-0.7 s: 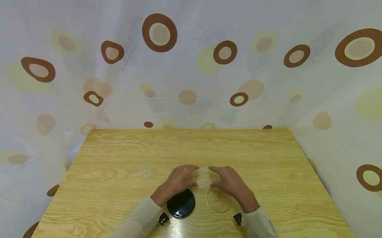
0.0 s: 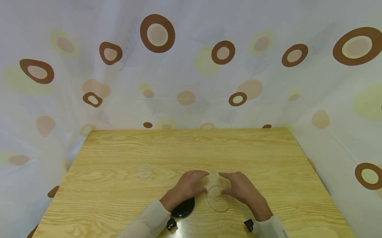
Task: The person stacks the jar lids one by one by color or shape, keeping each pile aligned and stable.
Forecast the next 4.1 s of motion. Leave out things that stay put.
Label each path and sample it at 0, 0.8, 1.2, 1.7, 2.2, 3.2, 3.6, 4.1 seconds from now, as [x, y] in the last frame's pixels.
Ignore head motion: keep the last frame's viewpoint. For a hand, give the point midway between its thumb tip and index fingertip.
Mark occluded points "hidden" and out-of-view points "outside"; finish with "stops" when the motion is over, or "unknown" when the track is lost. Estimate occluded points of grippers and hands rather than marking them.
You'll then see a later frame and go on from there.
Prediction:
medium clear plastic lid: [214, 183] [219, 194] [220, 197] [219, 198] [217, 198] [217, 198] [217, 198] hidden
left hand: [212, 180] [217, 190] [217, 192] [217, 193] [215, 190] [195, 172] [185, 167] [174, 163]
right hand: [223, 180] [229, 192] [229, 194] [229, 196] [225, 187] [204, 169] [194, 164] [184, 162]

